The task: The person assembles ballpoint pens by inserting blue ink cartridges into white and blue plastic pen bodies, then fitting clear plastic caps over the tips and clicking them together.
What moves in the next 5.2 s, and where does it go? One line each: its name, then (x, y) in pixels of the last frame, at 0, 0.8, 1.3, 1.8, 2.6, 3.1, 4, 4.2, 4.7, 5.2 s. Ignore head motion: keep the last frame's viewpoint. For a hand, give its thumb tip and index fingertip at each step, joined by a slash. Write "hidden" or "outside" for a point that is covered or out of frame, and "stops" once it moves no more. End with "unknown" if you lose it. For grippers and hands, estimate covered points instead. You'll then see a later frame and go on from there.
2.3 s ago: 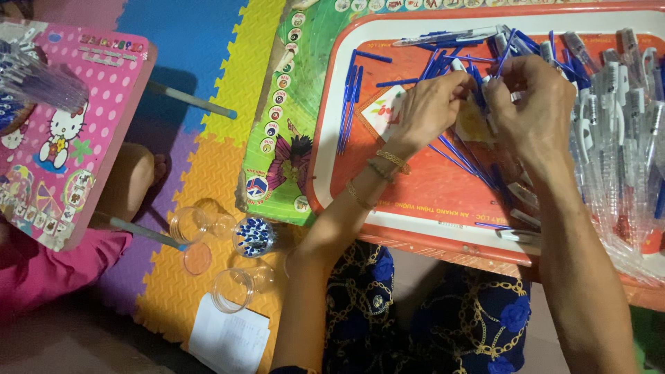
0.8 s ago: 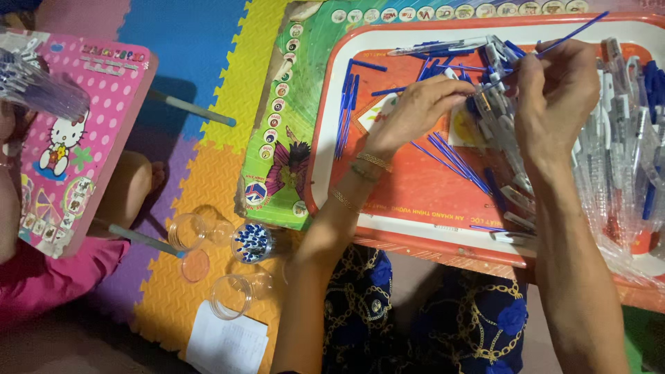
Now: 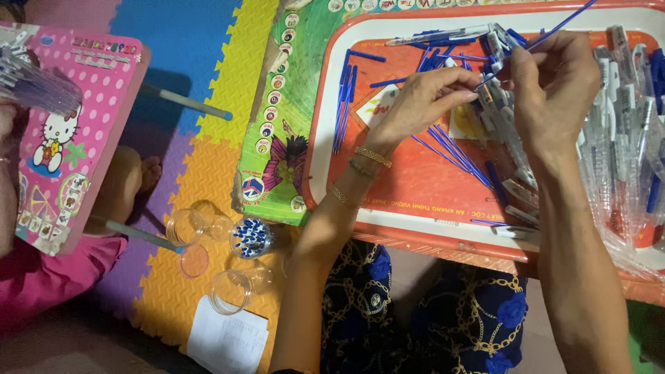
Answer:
thin blue ink cartridge: (536, 42) (437, 26) (433, 25) (454, 28) hidden hidden hidden hidden hidden hidden
clear pen body with white clip: hidden (460, 96) (459, 97) (458, 92) (428, 78) (431, 78) (425, 73) (421, 74) (439, 79) (440, 84)
short blue pen plunger: hidden hidden hidden hidden hidden (492, 53) (482, 46) (469, 56) (514, 43) (513, 50)
left hand: (474, 94)/(482, 81) (447, 56)/(451, 47) (444, 47)/(452, 35) (456, 55)/(463, 27) (442, 49)/(450, 19) (458, 65)/(472, 34) (452, 56)/(460, 32) (457, 59)/(460, 27) (466, 73)/(476, 42) (466, 86)/(478, 54)
right hand: (519, 50)/(531, 53) (497, 95)/(499, 90) (462, 100)/(463, 87) (461, 84)/(465, 71) (432, 116)/(433, 114) (487, 58)/(504, 38) (482, 62)/(493, 49) (476, 68)/(484, 57) (547, 26)/(557, 24) (549, 25)/(560, 24)

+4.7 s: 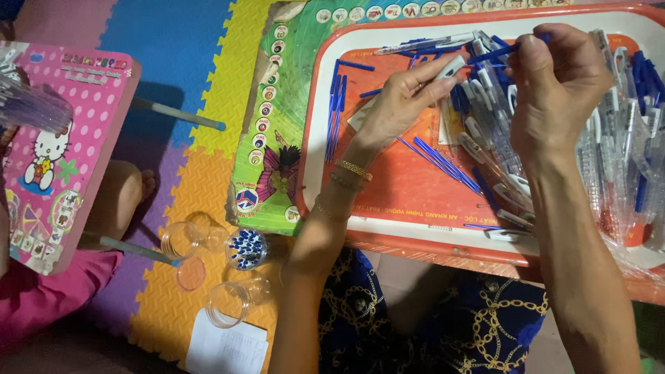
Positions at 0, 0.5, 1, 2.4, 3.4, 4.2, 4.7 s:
clear pen body with white clip: (426, 88) (427, 93) (431, 97) (434, 97) (434, 96) (438, 97) (428, 99)
short blue pen plunger: (497, 53) (496, 59) (495, 65) (489, 71) stops
left hand: (452, 83)/(460, 51) (453, 95)/(462, 63) (458, 98)/(470, 69) (461, 99)/(471, 72) (461, 99)/(471, 71) (464, 99)/(473, 74) (459, 97)/(466, 74)
right hand: (527, 36)/(537, 34) (529, 36)/(540, 34) (512, 44)/(521, 38) (506, 49)/(519, 43) (498, 54)/(500, 57) (508, 48)/(512, 67) (482, 65)/(485, 77)

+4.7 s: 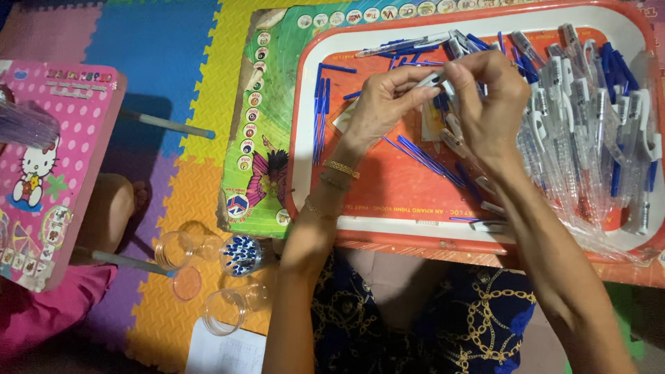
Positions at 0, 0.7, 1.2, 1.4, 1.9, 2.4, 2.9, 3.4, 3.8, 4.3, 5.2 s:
clear pen body with white clip: (408, 98) (412, 91) (403, 95) (406, 97) (415, 107) (408, 115) (411, 117) (413, 117) (418, 116) (416, 115) (432, 109)
left hand: (437, 94)/(441, 72) (432, 90)/(440, 67) (431, 88)/(434, 65) (434, 91)/(442, 65) (434, 108)/(446, 76) (431, 112)/(445, 81) (433, 114)/(445, 82) (435, 111)/(447, 81) (437, 109)/(447, 75) (439, 100)/(443, 66) (444, 114)/(457, 76)
right hand: (455, 62)/(459, 74) (461, 57)/(465, 47) (445, 67)/(445, 70) (455, 61)/(455, 58) (489, 40)/(484, 54) (508, 28)/(505, 39) (504, 28)/(514, 48) (492, 36)/(504, 50) (469, 50)/(486, 57) (457, 61)/(459, 72) (486, 47)/(478, 58)

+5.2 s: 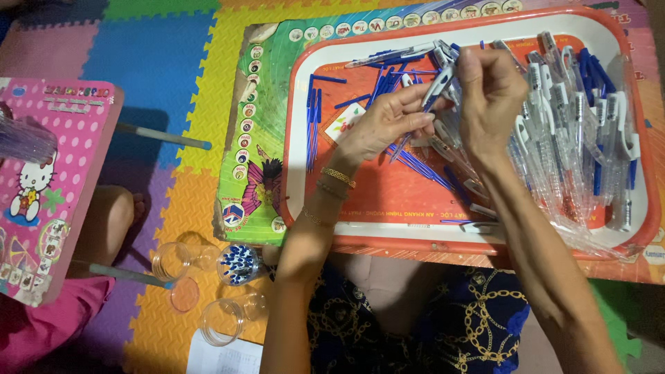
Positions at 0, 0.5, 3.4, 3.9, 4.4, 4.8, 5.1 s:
left hand: (431, 119)/(442, 83) (426, 114)/(438, 79) (237, 265)/(219, 260) (234, 260)/(230, 250) (326, 151)/(338, 136) (401, 120)/(408, 108) (410, 144)/(415, 136)
right hand: (466, 55)/(459, 65) (448, 49)/(457, 46) unknown

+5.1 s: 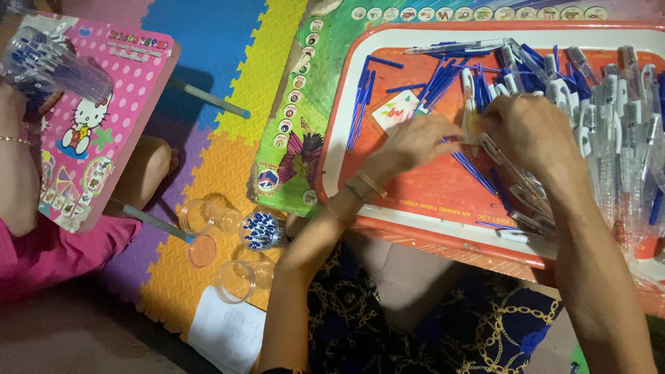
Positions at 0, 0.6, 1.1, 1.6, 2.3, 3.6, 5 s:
thin blue ink cartridge: hidden hidden hidden hidden (512, 66) (526, 58) (516, 56)
clear pen body with white clip: (469, 102) (469, 102) (443, 110) (443, 113) (445, 113) (444, 113) (404, 128)
left hand: (458, 143)/(464, 136) (458, 159)/(453, 159) (452, 118)/(459, 110) (438, 104)/(445, 87) (445, 114)/(454, 106) (452, 101)/(444, 78) (408, 122)/(411, 126)
right hand: (492, 119)/(495, 120) (500, 109)/(505, 106) (476, 119)/(485, 112) (465, 115)/(473, 111) (476, 85)/(482, 90) (487, 77)/(488, 81) (487, 89)/(489, 98)

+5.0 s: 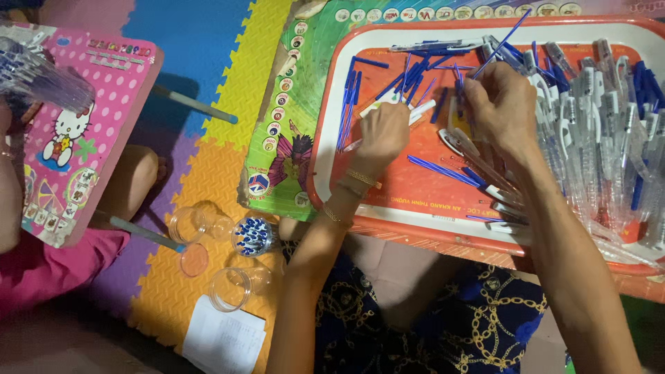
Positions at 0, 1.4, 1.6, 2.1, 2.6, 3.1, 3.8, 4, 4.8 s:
thin blue ink cartridge: (498, 49) (476, 81) (478, 80) (512, 60) hidden hidden hidden hidden hidden
clear pen body with white clip: (393, 125) (397, 114) (399, 114) (407, 114) (409, 97) (413, 94) (393, 92) (396, 95) (404, 110)
short blue pen plunger: hidden hidden hidden hidden hidden hidden hidden (411, 115) (457, 82)
left hand: (396, 118)/(400, 123) (431, 109)/(431, 94) (434, 110)/(430, 89) (435, 105)/(440, 86) (420, 81)/(431, 67) (423, 80)/(427, 50) (397, 72)/(403, 45) (400, 74)/(408, 48) (414, 92)/(422, 68)
right hand: (471, 81)/(474, 91) (451, 88)/(442, 100) (450, 89)/(445, 95) (488, 57)/(482, 66) (441, 97)/(439, 100) (442, 114)/(432, 116) (428, 118)/(420, 110) (422, 122)/(427, 116) (444, 97)/(450, 73)

